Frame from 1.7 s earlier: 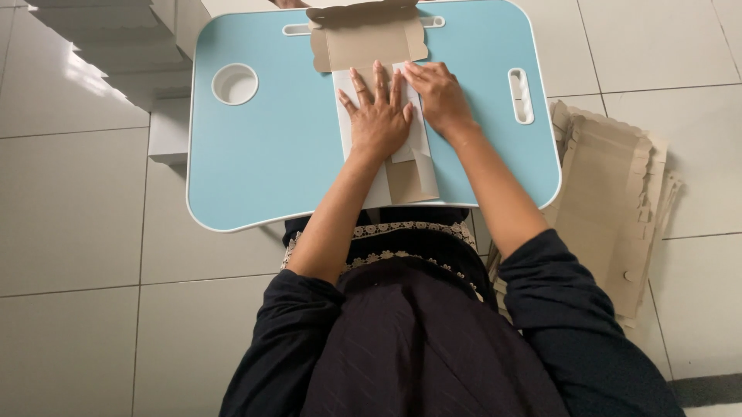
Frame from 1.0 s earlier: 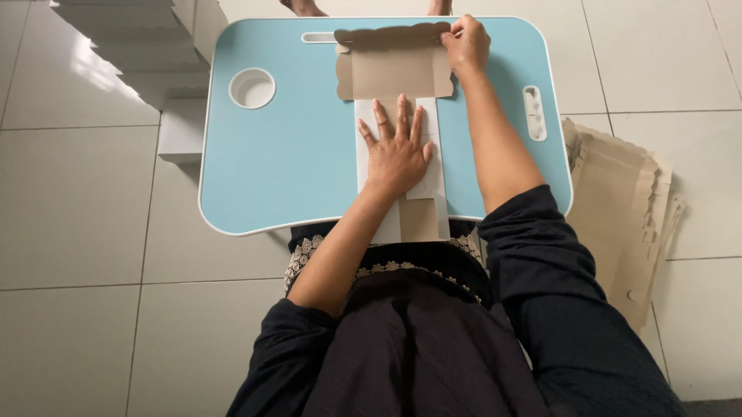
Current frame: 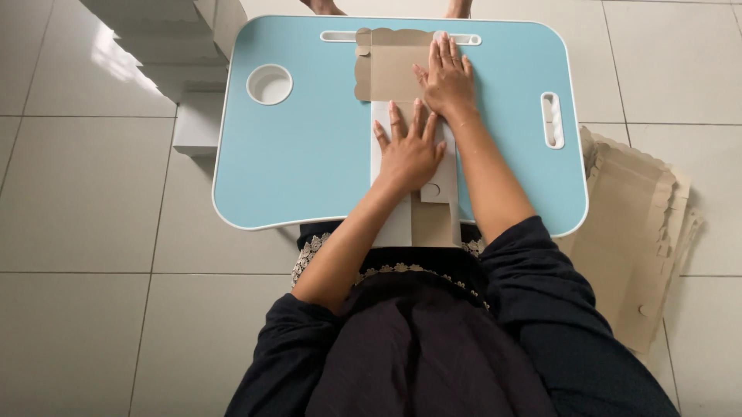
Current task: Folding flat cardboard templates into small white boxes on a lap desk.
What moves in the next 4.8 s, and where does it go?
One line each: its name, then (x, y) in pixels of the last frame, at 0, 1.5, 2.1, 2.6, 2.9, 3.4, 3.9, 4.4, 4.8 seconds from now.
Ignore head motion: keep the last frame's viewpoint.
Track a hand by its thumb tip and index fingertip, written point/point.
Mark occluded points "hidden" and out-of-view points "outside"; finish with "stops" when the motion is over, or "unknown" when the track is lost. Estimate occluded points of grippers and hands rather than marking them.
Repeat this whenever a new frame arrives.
left hand: (443, 142)/(431, 112) (406, 69)/(385, 35) (395, 128)/(385, 94) (389, 141)/(378, 104) (415, 221)/(406, 175) (398, 225)/(400, 191) (403, 233)/(404, 222) (375, 187)/(373, 192) (402, 180)/(405, 176)
right hand: (417, 65)/(435, 40) (408, 67)/(441, 37) (440, 136)/(447, 102) (476, 144)/(479, 105) (425, 227)/(442, 177) (426, 255)/(469, 185) (455, 230)/(442, 216) (464, 176)/(478, 192) (462, 163)/(485, 196)

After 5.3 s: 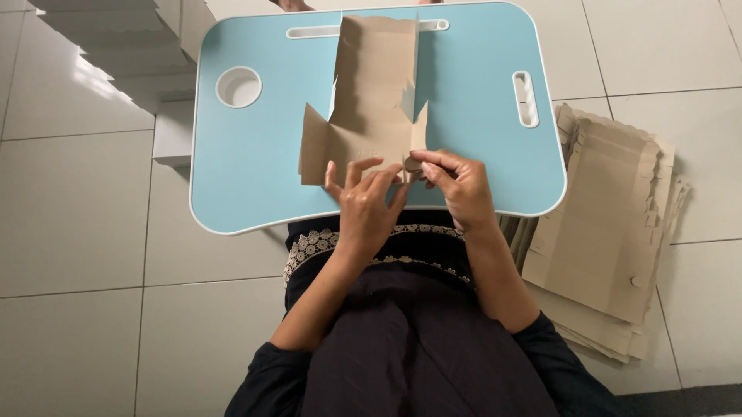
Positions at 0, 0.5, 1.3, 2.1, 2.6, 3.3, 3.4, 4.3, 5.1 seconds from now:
white and brown cardboard box template: (371, 107) (366, 110) (374, 111) (391, 102) (394, 104) (391, 101) (394, 101) (388, 98) (371, 85)
left hand: (408, 182)/(402, 167) (395, 179)/(394, 159) (386, 182)/(401, 166) (369, 170)/(355, 141) (377, 169)/(360, 141) (383, 171)/(346, 140) (371, 165)/(346, 143) (414, 75)/(414, 69) (411, 96)/(412, 85)
right hand: (423, 165)/(415, 151) (415, 168)/(421, 144) (425, 160)/(420, 157) (388, 184)/(390, 170) (398, 179)/(395, 167) (389, 181)/(386, 171) (388, 182)/(385, 172) (439, 107)/(452, 125) (442, 86)/(437, 96)

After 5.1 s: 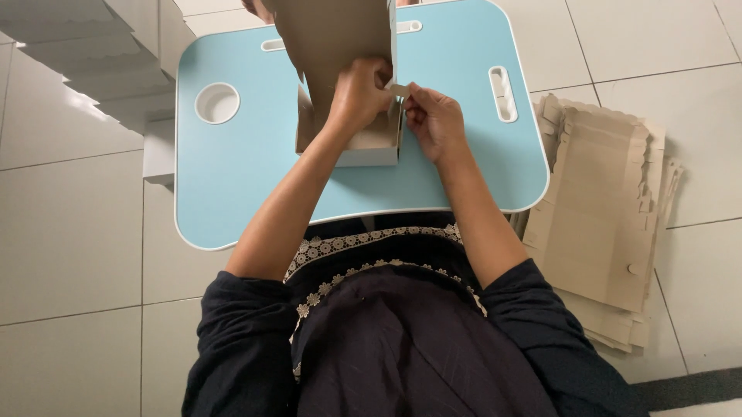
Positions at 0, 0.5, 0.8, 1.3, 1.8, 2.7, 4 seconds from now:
white and brown cardboard box template: (345, 90) (345, 91) (350, 92) (351, 106) (347, 90) (348, 80) (352, 80)
left hand: (386, 97)/(387, 87) (386, 100)/(387, 98) (403, 106)/(398, 106) (301, 98)/(295, 53) (305, 95)/(288, 84) (294, 93)/(284, 87) (299, 89)/(285, 87)
right hand: (415, 86)/(411, 96) (417, 89)/(413, 96) (415, 89)/(413, 99) (379, 121)/(369, 121) (308, 46)/(298, 20) (316, 83)/(306, 77) (313, 86)/(307, 80)

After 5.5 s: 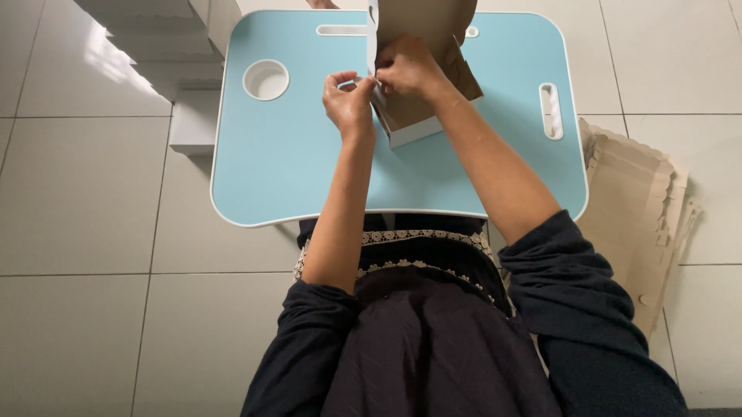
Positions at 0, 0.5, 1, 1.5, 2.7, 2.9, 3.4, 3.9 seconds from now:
white and brown cardboard box template: (422, 79) (430, 80) (440, 85) (434, 90) (435, 107) stops
left hand: (370, 80)/(355, 76) (386, 78)/(370, 71) (391, 87)/(372, 53) (384, 98)/(390, 53) (379, 67)/(378, 55) (378, 83)/(349, 64) (380, 136)/(365, 120) (379, 128)/(373, 120)
right hand: (382, 77)/(382, 78) (393, 60)/(390, 65) (398, 67)/(389, 25) (419, 41)/(412, 9) (390, 110)/(399, 122) (405, 113)/(402, 119) (408, 118)/(402, 118) (405, 121)/(399, 121)

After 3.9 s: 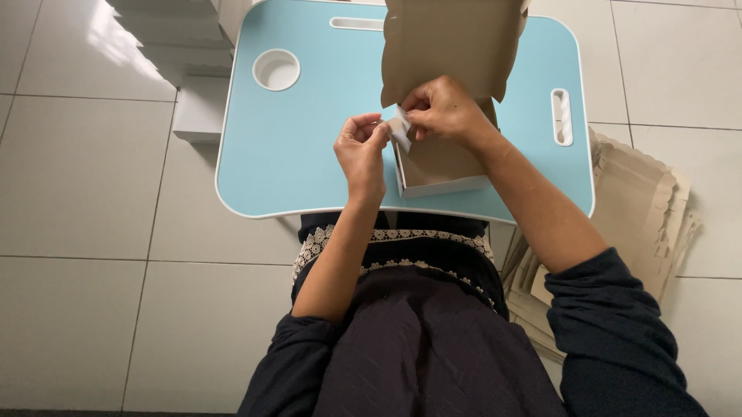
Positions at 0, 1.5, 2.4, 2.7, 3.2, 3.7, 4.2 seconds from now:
white and brown cardboard box template: (448, 104) (450, 102) (466, 119) (476, 128) (477, 123) (434, 113) (415, 109)
left hand: (387, 126)/(381, 118) (392, 127)/(379, 119) (408, 119)/(393, 113) (407, 120)/(400, 113) (408, 128)/(411, 93) (377, 87)/(375, 65) (365, 88)/(372, 77)
right hand: (412, 120)/(406, 120) (412, 122)/(407, 124) (424, 120)/(424, 115) (427, 124)/(427, 113) (423, 125)/(425, 102) (460, 117)/(445, 103) (451, 99)/(459, 78)

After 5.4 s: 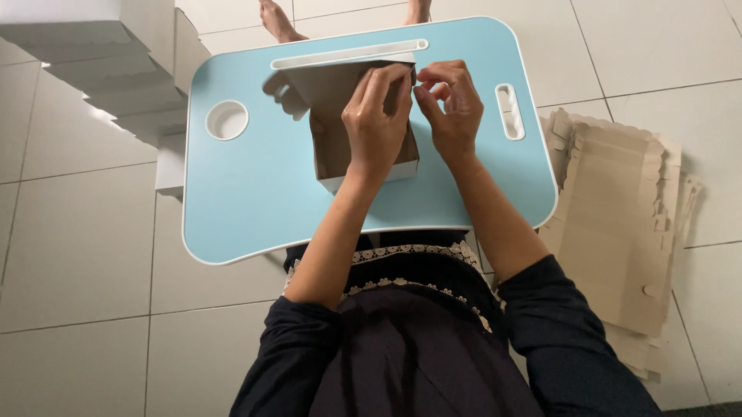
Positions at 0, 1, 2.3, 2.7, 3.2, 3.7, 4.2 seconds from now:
white and brown cardboard box template: (350, 122) (349, 122) (343, 124) (336, 124) (337, 116) (387, 126) (394, 131)
left hand: (406, 81)/(406, 73) (385, 79)/(380, 63) (373, 94)/(371, 90) (375, 97)/(375, 96) (385, 112)/(388, 102) (332, 108)/(321, 106) (355, 127)/(352, 123)
right hand: (412, 91)/(422, 77) (399, 79)/(397, 78) (387, 95)/(384, 91) (386, 95)/(396, 93) (392, 96)/(410, 79) (450, 46)/(464, 28) (394, 105)/(388, 112)

